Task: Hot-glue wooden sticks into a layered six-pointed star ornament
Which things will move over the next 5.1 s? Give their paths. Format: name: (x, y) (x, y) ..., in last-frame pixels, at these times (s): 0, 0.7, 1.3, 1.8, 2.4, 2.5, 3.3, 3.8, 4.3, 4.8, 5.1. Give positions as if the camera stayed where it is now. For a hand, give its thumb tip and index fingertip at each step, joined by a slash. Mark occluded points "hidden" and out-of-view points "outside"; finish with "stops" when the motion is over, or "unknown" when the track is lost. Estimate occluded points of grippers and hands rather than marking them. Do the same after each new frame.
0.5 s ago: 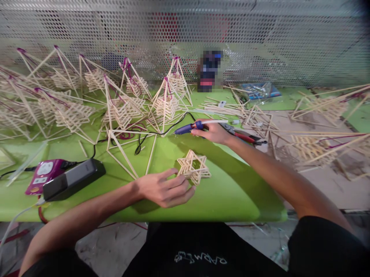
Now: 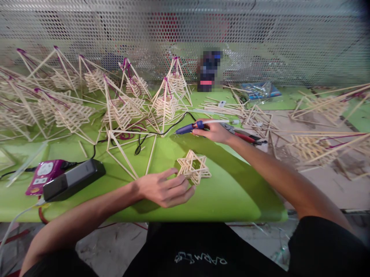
left hand: (185, 192)/(193, 189) (184, 193)/(193, 189) (184, 193)/(193, 189) (183, 185)/(191, 183) (181, 167)/(180, 150) (187, 174)/(184, 153) (189, 174)/(187, 160) stops
right hand: (192, 132)/(195, 131) (188, 134)/(191, 133) (188, 135)/(188, 132) (202, 133)/(202, 122) (208, 165)/(205, 151) (206, 170)/(203, 154) (203, 174)/(200, 159) stops

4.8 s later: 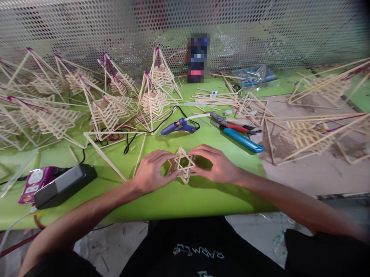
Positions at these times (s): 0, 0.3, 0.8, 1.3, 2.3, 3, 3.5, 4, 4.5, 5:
left hand: (179, 171)/(177, 157) (179, 171)/(177, 157) (179, 172)/(178, 156) (179, 172)/(178, 157) (178, 171)/(179, 157) (177, 170)/(179, 157) (176, 171)/(178, 157) (179, 175)/(177, 152) (175, 172)/(173, 146) (175, 171)/(171, 145)
right hand: (192, 169)/(188, 155) (192, 170)/(186, 154) (192, 177)/(183, 156) (189, 183)/(178, 163) (189, 183)/(177, 167) (190, 183)/(178, 167) (190, 183)/(179, 170) (191, 175)/(186, 149) (195, 173)/(196, 154) (195, 173)/(198, 143)

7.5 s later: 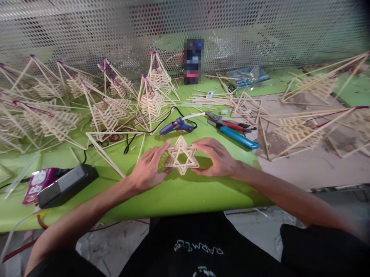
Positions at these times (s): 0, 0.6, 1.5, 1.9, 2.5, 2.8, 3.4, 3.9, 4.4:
left hand: (172, 167)/(169, 141) (172, 166)/(168, 140) (172, 166)/(167, 140) (173, 164)/(162, 138) (172, 164)/(162, 139) (172, 165)/(163, 140) (171, 164)/(164, 137) (173, 170)/(167, 139) (172, 172)/(167, 139)
right hand: (193, 169)/(194, 145) (193, 169)/(194, 145) (193, 168)/(198, 142) (192, 167)/(199, 141) (193, 167)/(199, 142) (193, 167)/(198, 142) (191, 170)/(192, 141) (204, 141)/(198, 139) (202, 134)/(206, 137)

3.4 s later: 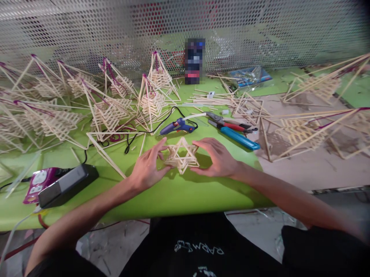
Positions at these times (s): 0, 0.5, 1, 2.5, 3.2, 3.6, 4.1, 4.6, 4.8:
thin wire string light with white battery box: (225, 112) (225, 112) (225, 112) (166, 162) (159, 153) (152, 146) (165, 160) (160, 160) (158, 159)
left hand: (172, 165)/(165, 137) (173, 170)/(168, 139) (172, 172)/(168, 140) (167, 165)/(166, 151) (160, 154)/(156, 140) (155, 150)/(159, 140) (168, 162)/(170, 160) (160, 156)/(161, 157) (157, 154)/(158, 155)
right hand: (192, 171)/(193, 142) (205, 141)/(199, 139) (203, 134)/(207, 137) (178, 166)/(172, 160) (180, 150)/(178, 150) (183, 146)/(180, 146) (177, 162)/(175, 160) (183, 157)/(178, 154) (189, 148)/(186, 148)

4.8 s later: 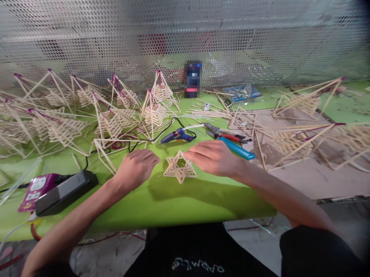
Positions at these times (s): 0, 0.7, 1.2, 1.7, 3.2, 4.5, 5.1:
thin wire string light with white battery box: (161, 166) (154, 165) hidden hidden (145, 157) stops
left hand: (158, 161)/(159, 163) (165, 173)/(166, 155) (168, 173)/(169, 174) (161, 168)/(163, 170) (167, 184)/(167, 187) (166, 198)/(166, 186) (170, 194)/(168, 198)
right hand: (189, 156)/(186, 156) (193, 155)/(189, 157) (181, 173)/(177, 171) (184, 162)/(182, 160) (182, 185)/(177, 178) (187, 174)/(180, 170) (186, 188)/(178, 182)

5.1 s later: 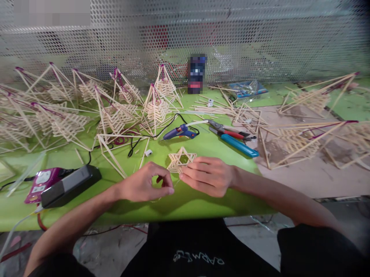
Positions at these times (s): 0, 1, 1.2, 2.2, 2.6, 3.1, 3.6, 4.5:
left hand: (173, 190)/(171, 193) (172, 200)/(169, 201) (170, 201)/(169, 202) (177, 188)/(175, 191) (175, 197)/(174, 199) (176, 205)/(174, 204) (184, 202)/(181, 201) (181, 201)/(177, 204)
right hand: (189, 184)/(181, 178) (190, 171)/(189, 171) (192, 170)/(192, 170) (180, 186)/(182, 184) (185, 185)/(185, 183) (193, 181)/(191, 177) (190, 185)/(189, 182) (195, 178)/(194, 174)

